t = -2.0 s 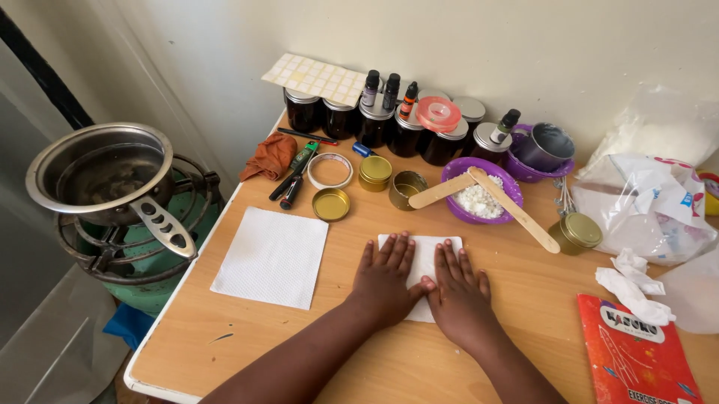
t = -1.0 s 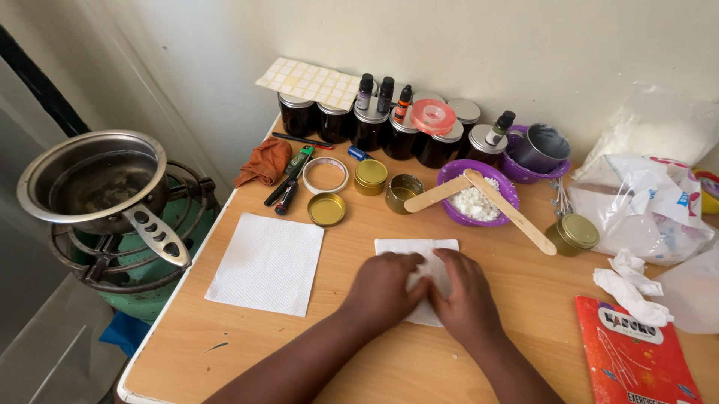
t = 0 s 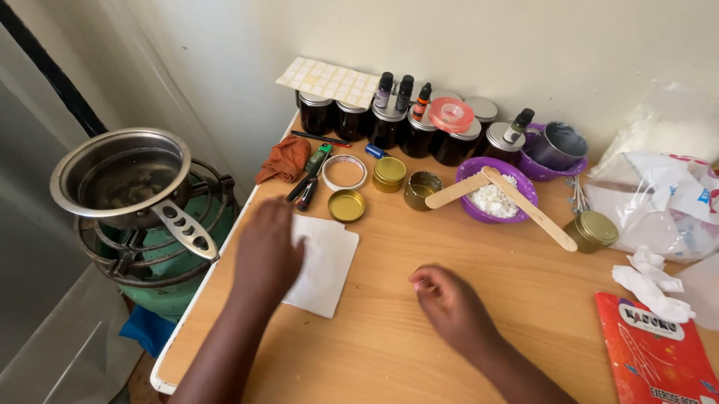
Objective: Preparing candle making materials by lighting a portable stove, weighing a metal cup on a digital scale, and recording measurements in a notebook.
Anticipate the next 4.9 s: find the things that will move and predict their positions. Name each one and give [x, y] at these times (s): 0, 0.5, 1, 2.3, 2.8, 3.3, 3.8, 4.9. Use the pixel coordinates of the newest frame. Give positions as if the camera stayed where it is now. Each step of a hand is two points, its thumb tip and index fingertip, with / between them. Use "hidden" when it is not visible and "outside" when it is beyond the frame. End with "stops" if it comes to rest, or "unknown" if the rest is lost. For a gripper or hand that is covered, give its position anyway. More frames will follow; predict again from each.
white paper napkin: [315, 265] [295, 256] [294, 261] [535, 283] [449, 253] [422, 273] [360, 268] [323, 259]
white paper napkin: [299, 260] [299, 260] [299, 260] [299, 260] [299, 260] [299, 260] [268, 260] [291, 284]
left hand: [303, 238]/[292, 202] [359, 274]/[332, 228] [332, 263]/[319, 252] [314, 238]/[315, 235] [317, 239]/[313, 240] [344, 240]/[339, 249] [293, 270]/[299, 254] [199, 241]/[178, 231]
right hand: [418, 287]/[413, 283] [481, 280]/[491, 248] [468, 277]/[468, 268] [530, 317]/[526, 279] [442, 287]/[431, 249] [414, 301]/[410, 267] [336, 305]/[342, 263] [336, 286]/[332, 260]

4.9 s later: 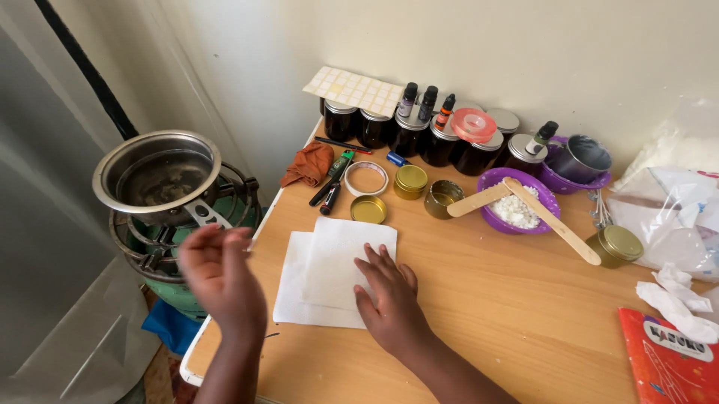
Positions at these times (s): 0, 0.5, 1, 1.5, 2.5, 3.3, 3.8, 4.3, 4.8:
white paper napkin: [348, 263] [357, 254] [455, 256] [455, 228] stops
white paper napkin: [315, 286] [320, 275] [420, 271] [418, 263] stops
steel saucepan: [160, 177] [160, 177] [160, 177] [158, 176] [160, 173] [258, 215] [306, 242] stops
left hand: [234, 240]/[216, 229] [182, 224]/[170, 246] [172, 222]/[163, 240] [210, 202]/[207, 206] [213, 201]/[219, 210] [337, 262]/[345, 268] [385, 370]/[390, 374] [331, 162]/[334, 162] [348, 172]/[334, 162]
right hand: [358, 289]/[355, 264] [324, 297]/[305, 271] [422, 287]/[410, 257] [331, 264]/[322, 245] [209, 238]/[217, 238] [353, 301]/[343, 271] [423, 332]/[404, 330] [422, 276]/[402, 298] [420, 228]/[405, 230]

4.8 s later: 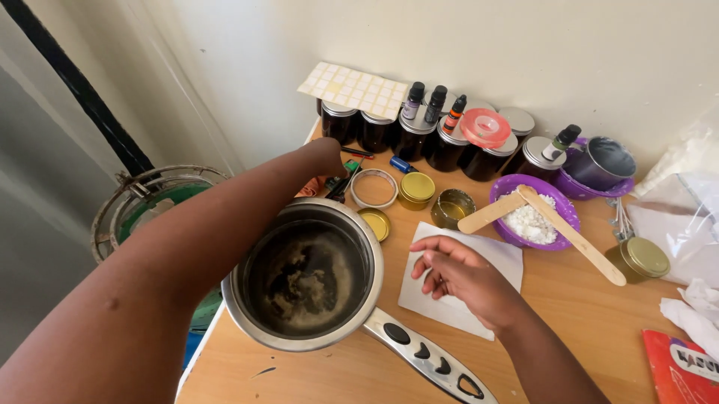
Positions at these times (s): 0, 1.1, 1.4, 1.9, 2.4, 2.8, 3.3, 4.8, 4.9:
green lighter: [346, 174] [312, 151] [254, 144] [210, 160] [221, 159] [222, 160] [220, 163] [222, 170] [224, 170]
left hand: [348, 179]/[333, 168] [146, 210]/[165, 199] [217, 271]/[219, 275] [241, 243]/[245, 256] [232, 248]/[242, 256] [233, 255]/[241, 255] [233, 245]/[243, 252] [231, 239]/[214, 264] [235, 237]/[218, 265]
right hand: [428, 254]/[412, 253] [310, 162]/[308, 164] [247, 153]/[259, 166] [215, 169]/[220, 178] [223, 169]/[228, 180] [223, 170]/[228, 181] [219, 172]/[228, 183] [226, 179]/[231, 189] [227, 179]/[232, 189]

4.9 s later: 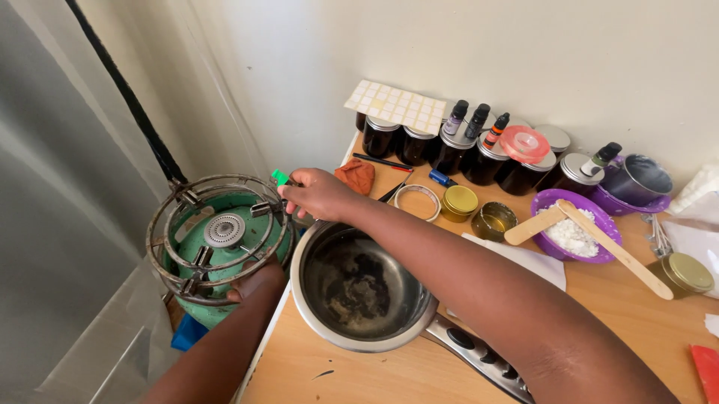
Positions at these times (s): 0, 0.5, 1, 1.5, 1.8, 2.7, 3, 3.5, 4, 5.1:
green lighter: [283, 181] [284, 181] [282, 181] [280, 181] [280, 176] [193, 193] [193, 210] [202, 212] [210, 214] [209, 268]
left hand: [273, 246]/[254, 273] [266, 248]/[256, 272] [276, 249]/[261, 270] [276, 249]/[261, 263] [254, 296]/[263, 272] [225, 208]/[216, 197] [208, 225]/[209, 214] [213, 203]/[191, 253] [214, 213]/[193, 248] [213, 253]/[228, 276]
right hand: [282, 189]/[284, 198] [283, 191]/[285, 200] [282, 193]/[285, 201] [282, 193]/[285, 201] [276, 184]/[290, 194] [340, 242]/[327, 249] [433, 268]/[414, 266] [473, 281]/[455, 288] [461, 281]/[442, 290] [471, 356]/[465, 363]

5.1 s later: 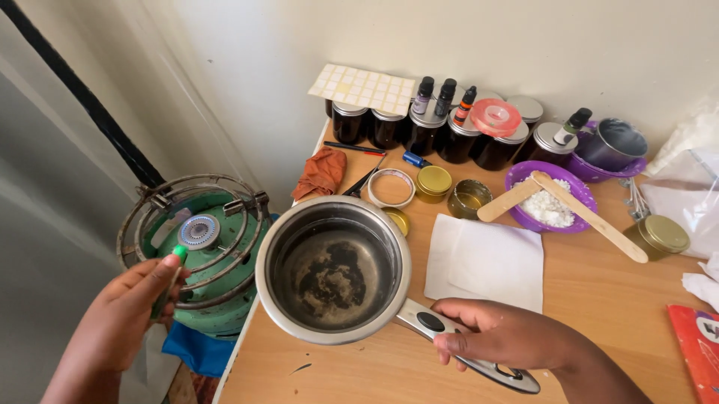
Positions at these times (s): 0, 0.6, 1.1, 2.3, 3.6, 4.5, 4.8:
steel saucepan: [334, 270] [334, 270] [334, 270] [323, 264] [170, 209] stops
green lighter: [171, 273] [417, 197] [401, 185] stops
left hand: [172, 258]/[192, 279] [407, 196]/[387, 172] [340, 203]/[333, 202] [437, 317]/[451, 319] [255, 210]/[258, 216] [253, 208]/[261, 198] [245, 202]/[251, 204]
right hand: [437, 339]/[435, 346] [433, 188]/[426, 180] [402, 202]/[402, 183] [428, 362]/[406, 314] [253, 250]/[248, 229] [261, 236]/[262, 216] [264, 239]/[259, 222]

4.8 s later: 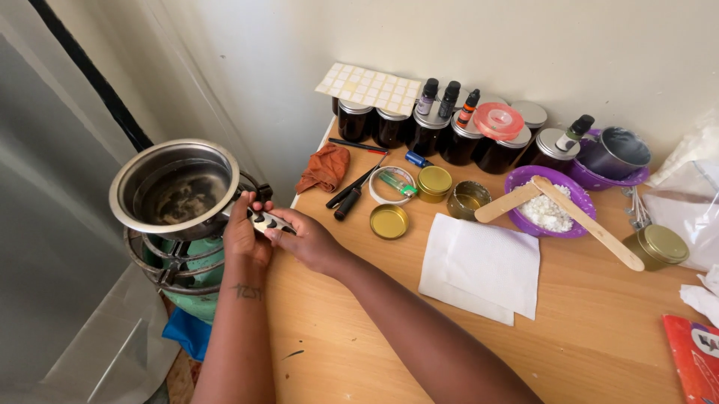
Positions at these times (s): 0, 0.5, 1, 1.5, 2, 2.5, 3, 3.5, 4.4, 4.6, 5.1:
white paper napkin: [492, 266] [492, 266] [492, 266] [492, 266] [492, 266] [492, 266] [498, 265] [500, 265] [477, 266] [476, 286] [434, 328]
white paper napkin: [463, 273] [463, 273] [463, 273] [463, 273] [463, 273] [463, 273] [464, 267] [470, 272] [457, 284] [455, 299] [395, 343]
left hand: [249, 193]/[255, 195] [247, 189]/[254, 194] [248, 192]/[252, 199] [244, 189]/[249, 195] [231, 192]/[237, 197] [213, 231]/[194, 244] [445, 256]/[449, 249] [435, 271]/[444, 265] [474, 330]/[470, 267] [476, 337]/[464, 290] [471, 394]/[460, 327]
right hand: [266, 229]/[261, 212] [267, 225]/[263, 209] [266, 223]/[264, 211] [270, 221]/[271, 214] [278, 216]/[278, 215] [350, 252]/[351, 248] [474, 290]/[478, 271] [481, 286]/[481, 282] [518, 261]/[513, 276] [547, 252]/[532, 266] [554, 249]/[537, 265]

